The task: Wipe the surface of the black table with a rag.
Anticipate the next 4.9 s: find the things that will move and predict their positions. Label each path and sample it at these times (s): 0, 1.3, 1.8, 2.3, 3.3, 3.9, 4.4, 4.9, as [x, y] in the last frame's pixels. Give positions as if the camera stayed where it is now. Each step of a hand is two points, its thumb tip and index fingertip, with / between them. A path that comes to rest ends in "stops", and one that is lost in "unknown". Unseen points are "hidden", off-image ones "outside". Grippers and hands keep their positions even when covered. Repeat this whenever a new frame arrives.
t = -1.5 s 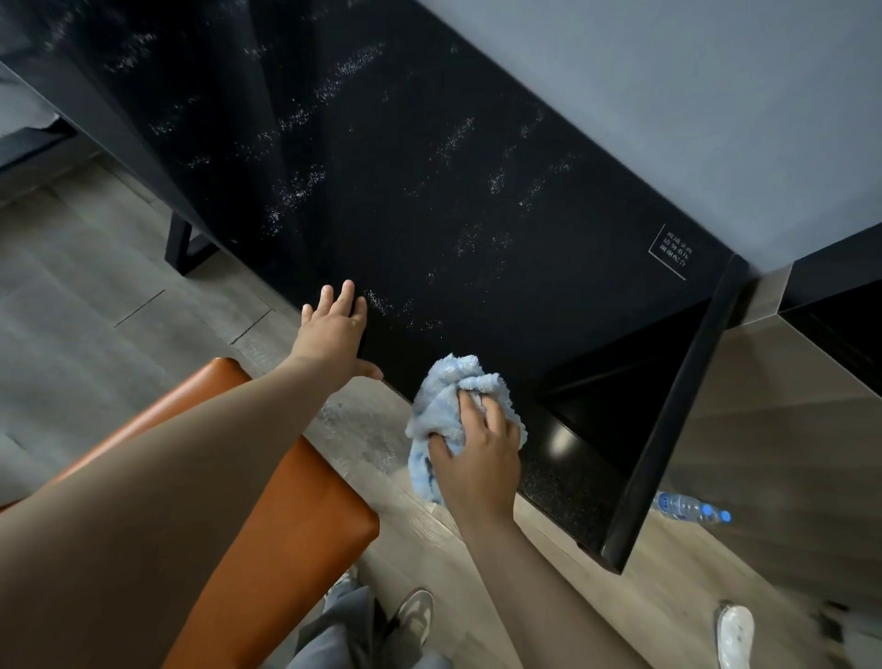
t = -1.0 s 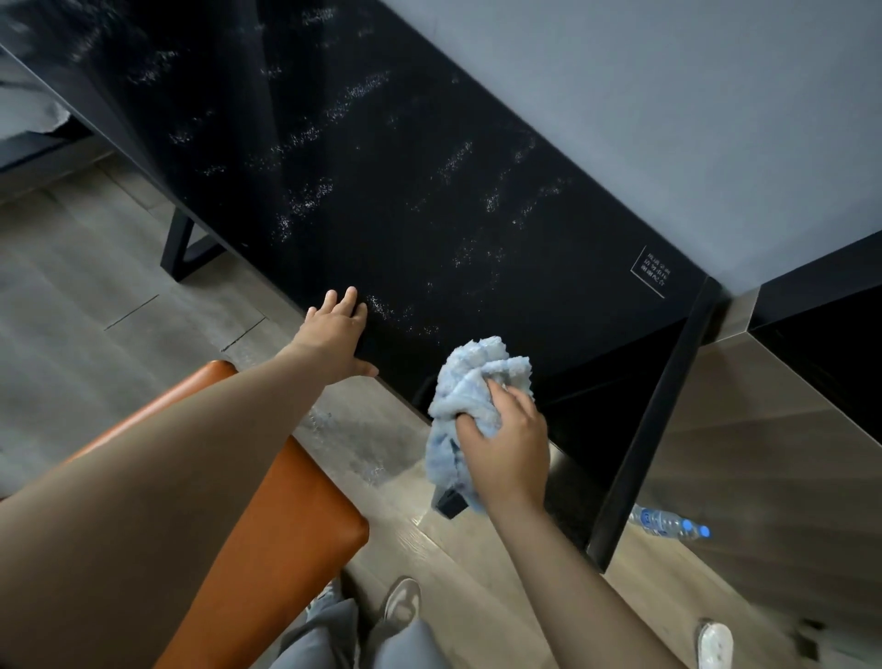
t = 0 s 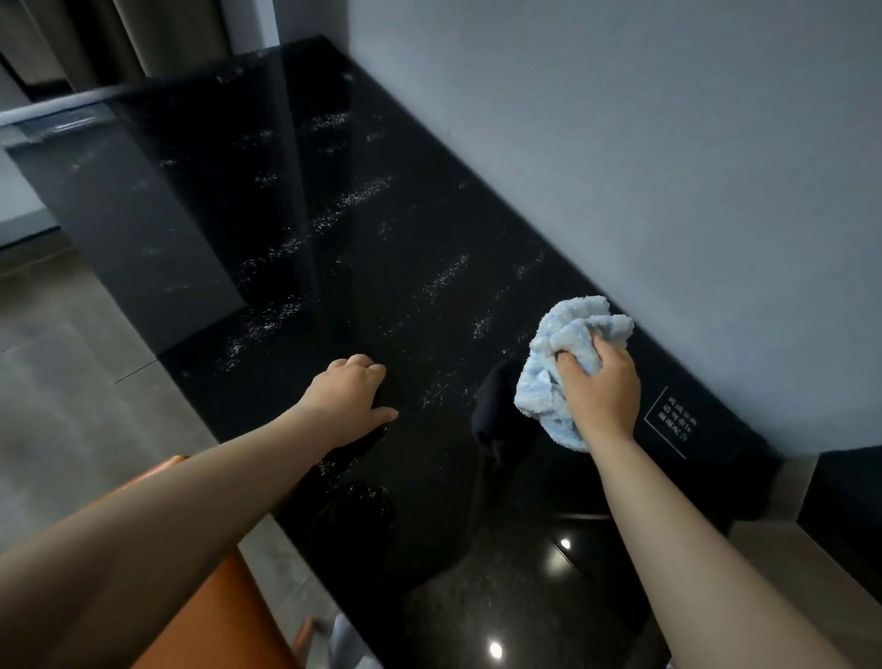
light blue rag: [568, 366] [572, 305] [556, 323] [539, 345] [507, 388] [459, 453] [421, 498] [388, 531]
left hand: [400, 409]/[385, 367] [424, 397]/[399, 320] [423, 398]/[399, 321] [424, 398]/[399, 322] [368, 431]/[358, 349] [297, 496]/[292, 397] stops
right hand: [562, 351]/[576, 337] [564, 294]/[569, 294] [547, 315]/[555, 303] [527, 335]/[543, 312] [490, 384]/[510, 355] [439, 453]/[464, 415] [397, 500]/[427, 457] [362, 537]/[396, 490]

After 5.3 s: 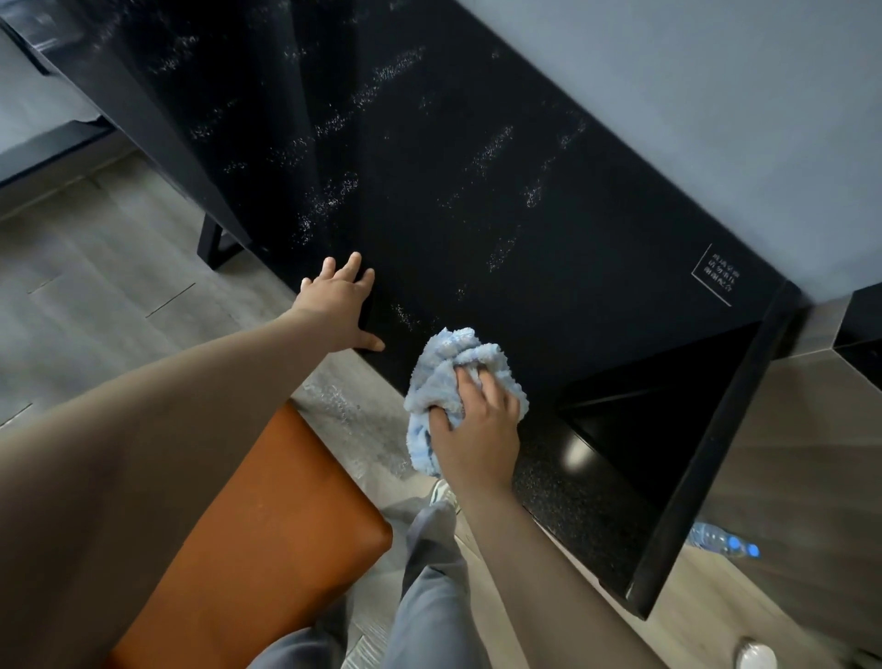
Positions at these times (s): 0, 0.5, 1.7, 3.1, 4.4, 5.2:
light blue rag: [459, 397] [426, 440] [612, 169] [594, 143] [545, 194] [514, 240]
left hand: [383, 344]/[370, 262] [364, 343]/[358, 278] [453, 237]/[431, 178] [458, 243]/[434, 169] [447, 240]/[426, 178] [368, 305]/[355, 231]
right hand: [435, 403]/[459, 360] [412, 434]/[430, 392] [605, 148]/[609, 140] [577, 132]/[577, 138] [523, 199]/[537, 173] [490, 247]/[506, 216]

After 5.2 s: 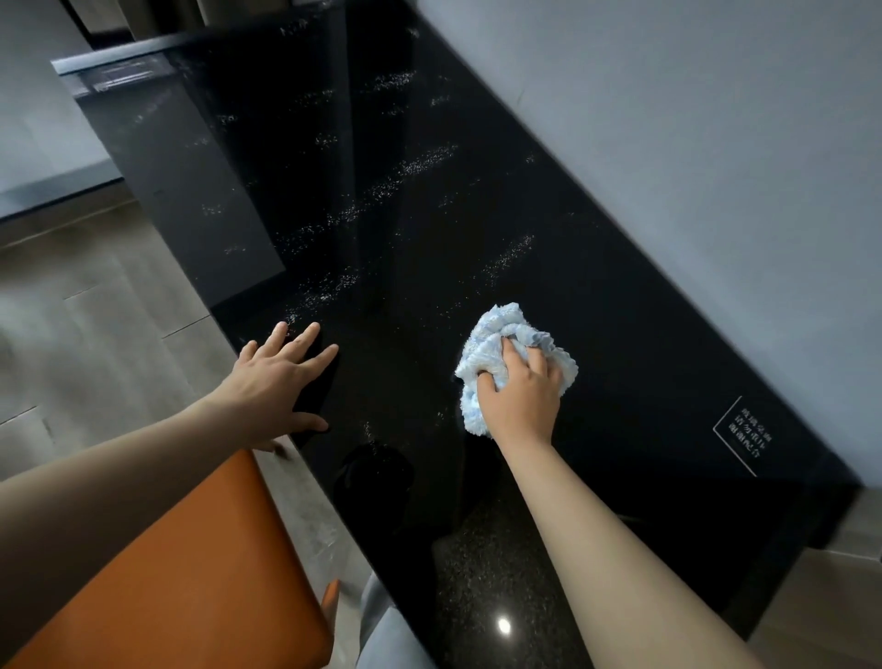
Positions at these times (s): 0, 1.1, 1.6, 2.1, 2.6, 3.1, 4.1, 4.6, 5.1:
light blue rag: [510, 367] [405, 466] [362, 514] [418, 480] [564, 331] [614, 227] [572, 232] [547, 252] [520, 272]
left hand: [332, 421]/[338, 336] [315, 435]/[322, 344] [315, 436]/[321, 344] [314, 436]/[323, 345] [377, 364]/[370, 297] [434, 335]/[422, 257] [433, 334]/[422, 256] [433, 334]/[422, 255] [388, 320]/[381, 254]
right hand: [481, 371]/[506, 337] [374, 480]/[407, 432] [335, 526]/[366, 472] [405, 483]/[433, 439] [552, 321]/[574, 288] [607, 219]/[620, 197] [563, 227]/[571, 201] [536, 246]/[543, 219] [506, 269]/[514, 239]

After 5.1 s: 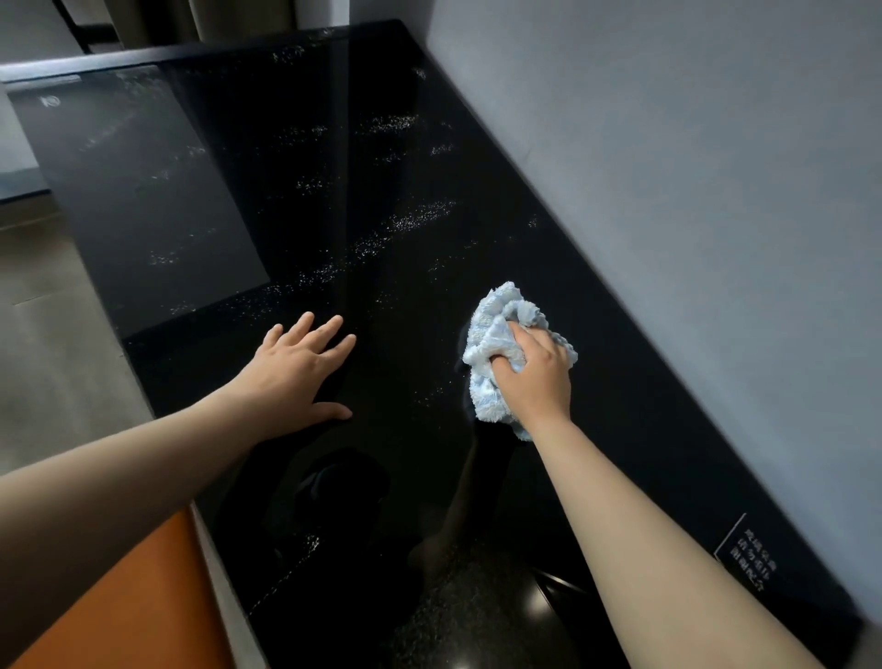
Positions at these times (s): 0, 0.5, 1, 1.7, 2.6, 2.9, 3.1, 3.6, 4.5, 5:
light blue rag: [513, 357] [480, 384] [448, 407] [375, 469] [285, 543] [235, 581] [167, 635] outside hidden hidden
left hand: [355, 409]/[356, 327] [278, 443]/[275, 338] [276, 445]/[276, 340] [215, 478]/[190, 358] [215, 478]/[190, 358] [185, 478]/[179, 380] [102, 521]/[105, 446] outside unknown
right hand: [497, 353]/[509, 319] [462, 385]/[476, 345] [427, 414]/[444, 370] [352, 479]/[373, 426] [255, 568]/[284, 497] [201, 602]/[238, 528] [131, 649]/[174, 563] outside unknown

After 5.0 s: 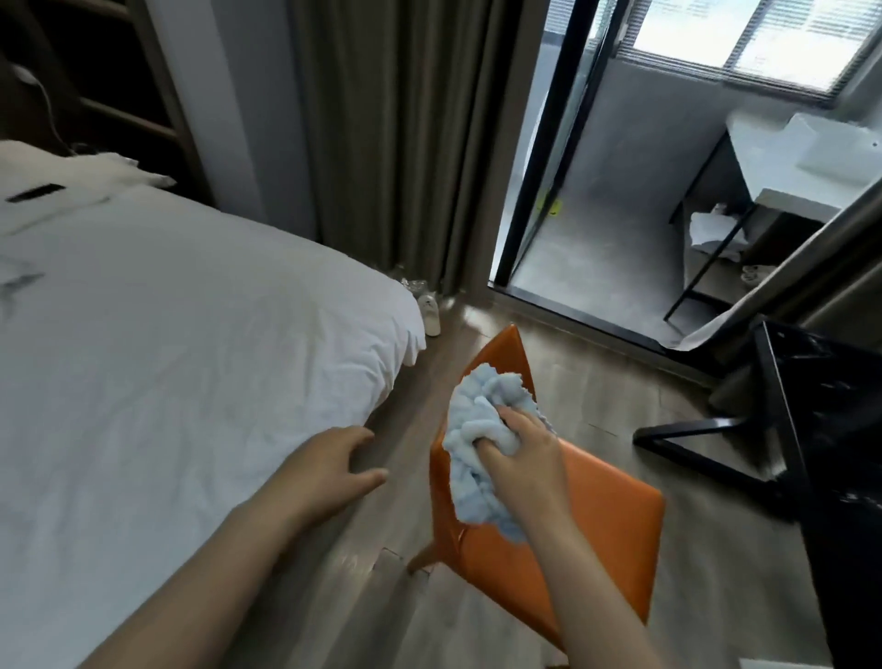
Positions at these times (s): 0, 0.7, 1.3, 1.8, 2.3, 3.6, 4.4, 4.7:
light blue rag: [491, 446] [434, 303] [514, 236] [579, 223] [654, 228] [850, 323] outside outside
left hand: [393, 467]/[378, 425] [365, 295]/[365, 280] [467, 225]/[472, 219] [546, 210]/[556, 207] [628, 207]/[639, 208] [835, 302]/[860, 316] outside outside
right hand: [483, 425]/[476, 417] [430, 280]/[429, 290] [522, 212]/[521, 237] [587, 211]/[588, 224] [666, 217]/[664, 230] outside/[857, 330] outside outside

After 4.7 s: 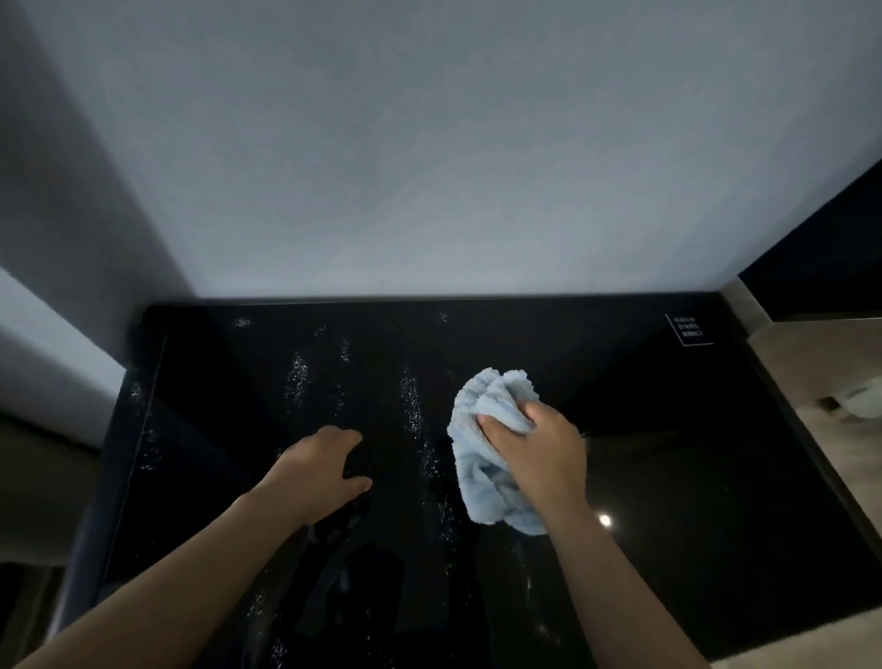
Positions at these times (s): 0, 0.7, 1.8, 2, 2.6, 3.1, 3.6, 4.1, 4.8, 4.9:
light blue rag: [496, 446] [465, 316] [457, 324] [457, 330] [465, 354] [471, 377] [478, 404] [488, 441] [506, 509] [511, 521]
left hand: [374, 476]/[363, 428] [399, 476]/[364, 391] [398, 482]/[364, 396] [398, 481]/[364, 395] [397, 483]/[365, 396] [397, 484]/[365, 396] [397, 482]/[365, 395] [427, 577]/[409, 472] [422, 588]/[409, 474] [423, 587]/[410, 473]
right hand: [487, 413]/[504, 440] [456, 296]/[471, 311] [448, 309]/[455, 312] [449, 315]/[457, 317] [451, 340]/[462, 340] [456, 362]/[468, 360] [464, 390]/[477, 390] [474, 426]/[486, 428] [500, 490]/[509, 489] [504, 502]/[516, 497]

